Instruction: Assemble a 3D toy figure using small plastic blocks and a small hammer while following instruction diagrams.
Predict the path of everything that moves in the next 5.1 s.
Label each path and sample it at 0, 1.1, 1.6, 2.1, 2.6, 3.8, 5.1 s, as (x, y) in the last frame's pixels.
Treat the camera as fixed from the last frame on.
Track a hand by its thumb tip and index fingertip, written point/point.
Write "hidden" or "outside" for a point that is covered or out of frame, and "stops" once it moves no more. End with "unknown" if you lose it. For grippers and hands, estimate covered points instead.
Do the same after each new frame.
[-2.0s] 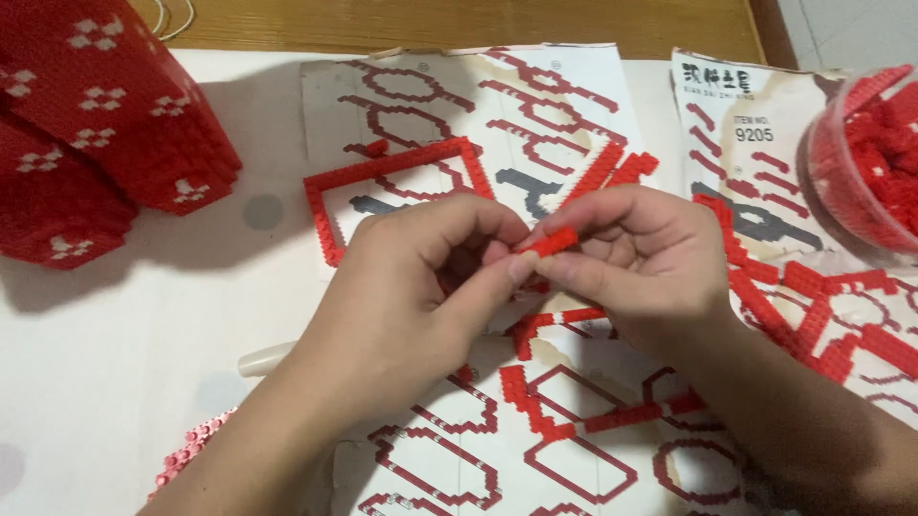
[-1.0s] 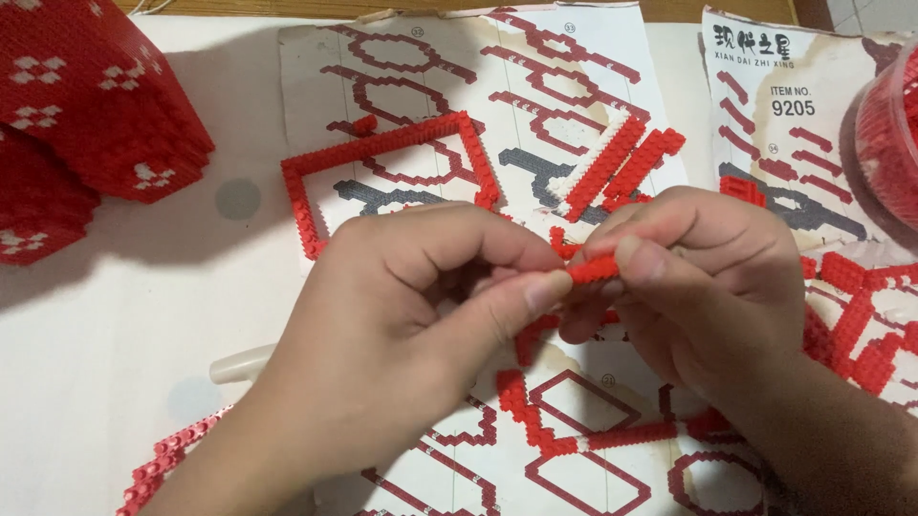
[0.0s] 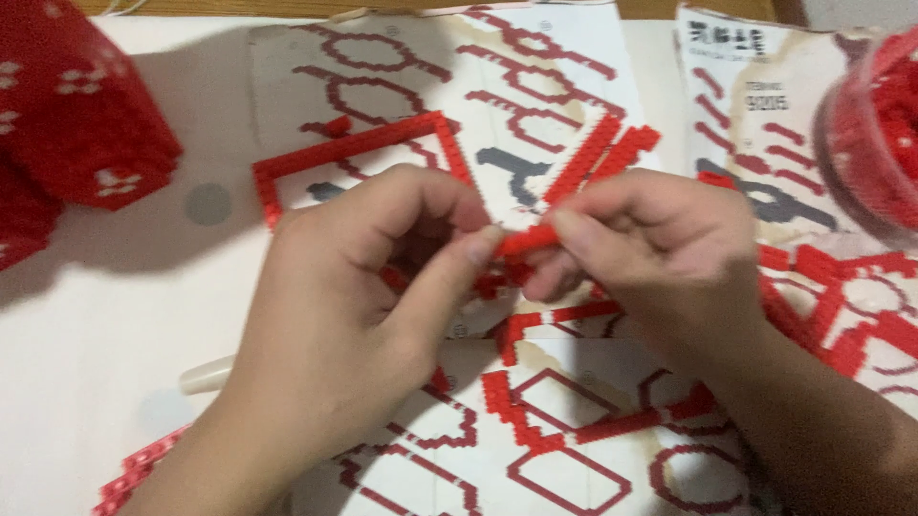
short red block strip: (528, 239) outside hidden hidden hidden hidden hidden
red block strip with white marks: hidden hidden (509, 249) (514, 247) (518, 253) (522, 276) (531, 211)
left hand: (493, 238)/(485, 257) (478, 251)/(473, 255) (484, 267)/(479, 258) (493, 271)/(482, 278) (503, 285)/(481, 293) (519, 290)/(481, 326) (477, 232)/(466, 261)
right hand: (564, 232)/(545, 233) outside (545, 275)/(549, 196) (547, 257)/(557, 207) (551, 248)/(551, 192) (537, 292)/(524, 254) (543, 194)/(520, 196)

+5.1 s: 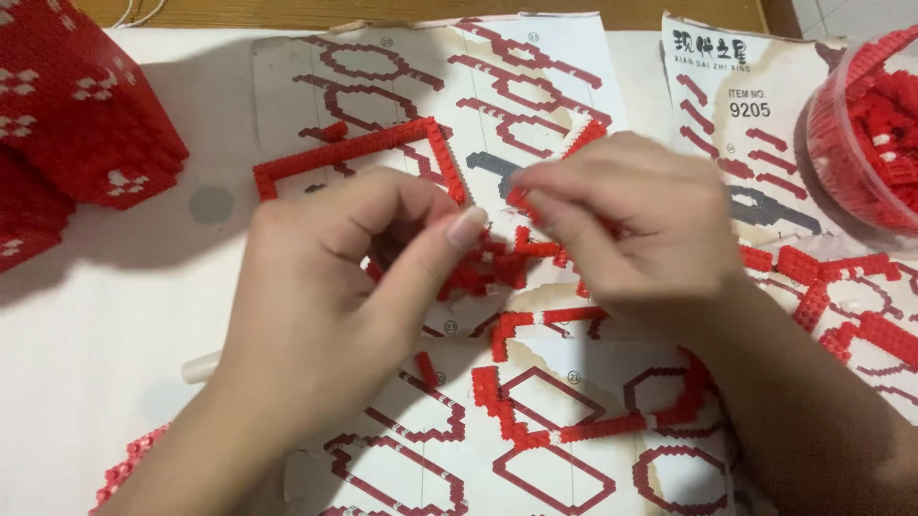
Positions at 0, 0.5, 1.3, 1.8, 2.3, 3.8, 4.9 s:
red block strip with white marks: (528, 204) (515, 212) (542, 244) stops
red block ring with white marks: (585, 376) (585, 376) (586, 401) (574, 402) (562, 377) (544, 404) (561, 409)
instruction sheet with ring diagrams: (509, 444) (509, 444) (509, 444) (489, 477) (484, 434) (496, 453) (504, 456)
left hand: (472, 220)/(462, 249) (475, 236)/(464, 233) (466, 232)/(459, 240) (465, 233)/(454, 242) (523, 345)/(497, 336) (493, 332)/(472, 344) (437, 316)/(455, 319)
right hand: (540, 187)/(517, 189) (534, 194)/(517, 194) (624, 490)/(608, 463) (679, 485)/(698, 466) (653, 488)/(704, 431) outside (559, 451)/(522, 389)

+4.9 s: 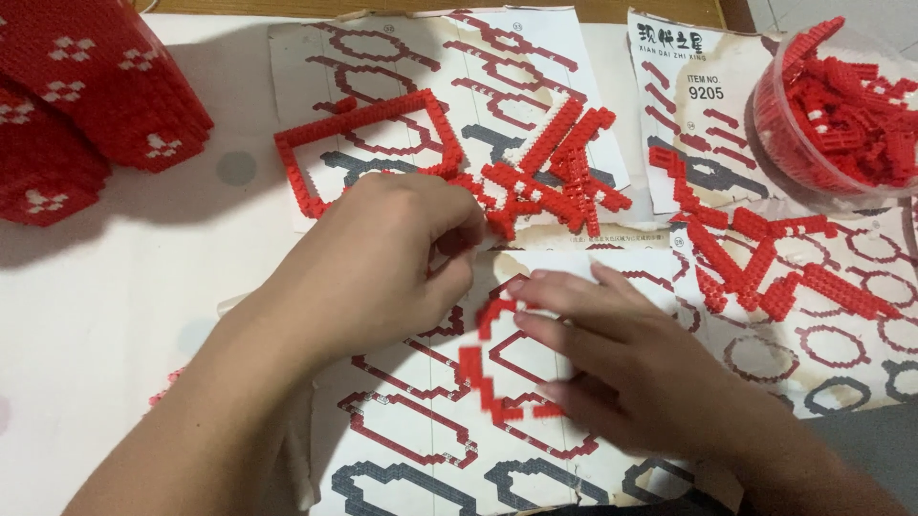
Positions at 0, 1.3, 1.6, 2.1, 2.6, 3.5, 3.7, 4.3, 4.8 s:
red block ring with white marks: (552, 351) (543, 362) (544, 360) (549, 363) (547, 383) (552, 385) stops
left hand: (444, 256)/(460, 261) (470, 329)/(460, 336) (459, 311)/(444, 333) (445, 285)/(427, 313) (473, 315)/(451, 331) (438, 300)/(428, 328) (435, 299)/(424, 330) (432, 305)/(418, 324) (421, 298)/(412, 329)
right hand: (552, 376)/(519, 323) (556, 327)/(501, 315) (567, 325)/(511, 317) (554, 458)/(532, 376) (561, 413)/(555, 391) (562, 365)/(534, 349) stops

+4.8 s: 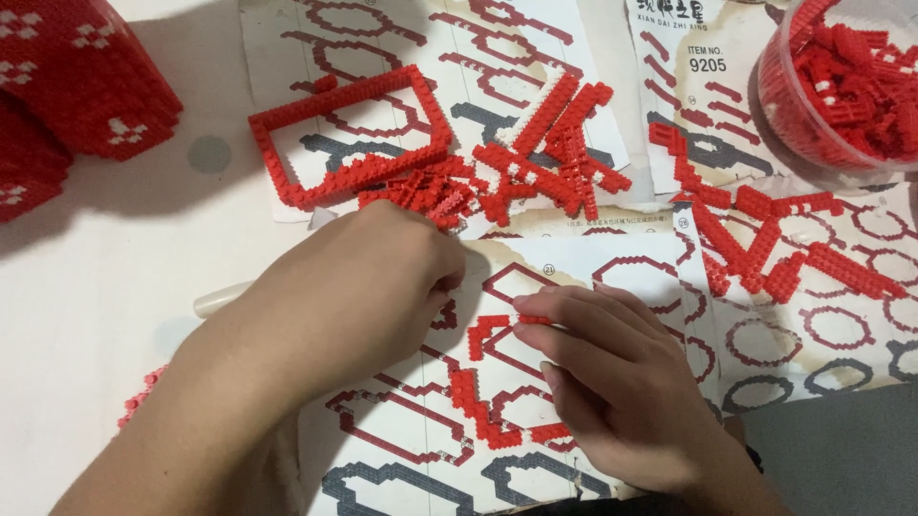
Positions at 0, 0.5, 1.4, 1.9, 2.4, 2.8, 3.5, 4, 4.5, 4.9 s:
left hand: (403, 290)/(394, 322) (403, 292)/(394, 321) (449, 325)/(455, 346) (517, 372)/(482, 370) (446, 340)/(439, 359) (427, 345)/(424, 369) (428, 352)/(405, 377) (428, 355)/(398, 375) (408, 352)/(392, 375) (420, 349)/(389, 371)
right hand: (555, 357)/(524, 340) (554, 356)/(523, 340) (551, 366)/(536, 337) (517, 368)/(524, 348) (519, 375)/(512, 375) (519, 360)/(507, 342) (520, 366)/(511, 340) (509, 378)/(492, 360) (500, 392)/(489, 367) (493, 385)/(481, 364)

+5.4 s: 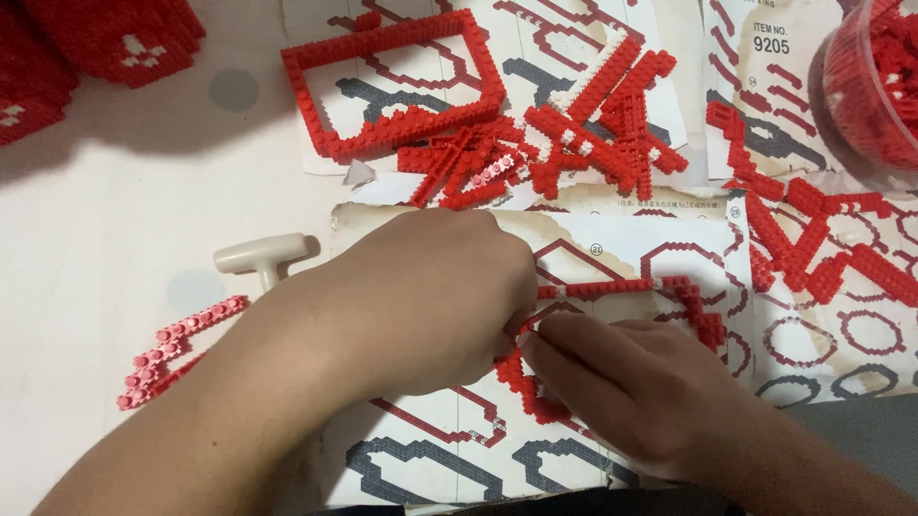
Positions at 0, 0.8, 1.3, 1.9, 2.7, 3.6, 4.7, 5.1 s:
red block ring with white marks: (610, 351) (604, 360) (608, 368) (610, 367) (580, 377) (583, 384) (582, 379) (575, 376)
small cream plastic hammer: (265, 262) (265, 262) (265, 262) (265, 262) (278, 324) (495, 410) (480, 401) (434, 413)
left hand: (465, 317)/(449, 336) (470, 316)/(452, 334) (482, 320)/(473, 346) (487, 320)/(483, 352) (323, 410)/(277, 450) (480, 506)/outside (447, 498)/outside (397, 493)/(397, 498)
right hand: (544, 369)/(538, 354) (554, 371)/(548, 327) (560, 351)/(545, 307) (565, 325)/(539, 321) (528, 313)/(503, 326) (526, 336)/(510, 336) (534, 324)/(513, 336) (522, 322)/(506, 331)

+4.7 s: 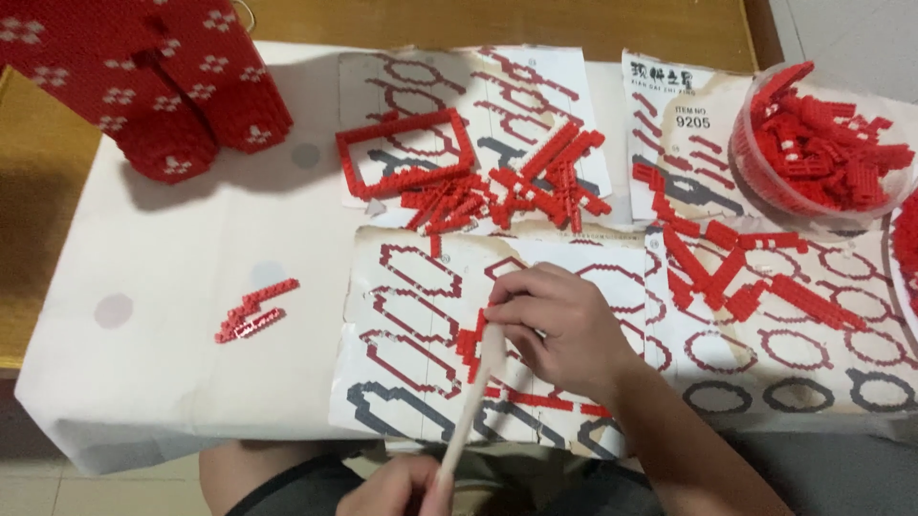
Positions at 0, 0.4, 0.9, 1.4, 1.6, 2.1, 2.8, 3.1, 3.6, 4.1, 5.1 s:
red block ring with white marks: (536, 358) (533, 358) (562, 365) (566, 294) (489, 193) (435, 140) (492, 219) (498, 210) (469, 182) (489, 252) (542, 229)
red rectangular block frame: (406, 152) (406, 152) (406, 152) (406, 152) (406, 152) (419, 186) (484, 177) (489, 117) (537, 69) (531, 88) (512, 103)
small cream plastic hammer: (473, 397) (432, 393) (308, 381) (308, 381) (308, 381) (308, 381) hidden hidden hidden hidden hidden
left hand: (443, 483)/(432, 499) (400, 462)/(400, 468) (433, 403)/(403, 341) (482, 241)/(494, 247) (387, 166)/(398, 175) (321, 137)/(341, 142) (364, 182)/(387, 186) (368, 183)/(390, 188) (334, 163)/(357, 165) (379, 175)/(417, 176) (441, 213)/(438, 207)
right hand: (503, 317)/(488, 325) (496, 317)/(483, 323) (577, 411)/(600, 307) (605, 364)/(648, 223) (626, 169)/(639, 101) (480, 159)/(482, 147) (569, 163)/(527, 163) (604, 180)/(538, 147) (644, 142)/(608, 97) (669, 167)/(638, 104) (544, 306)/(572, 139)

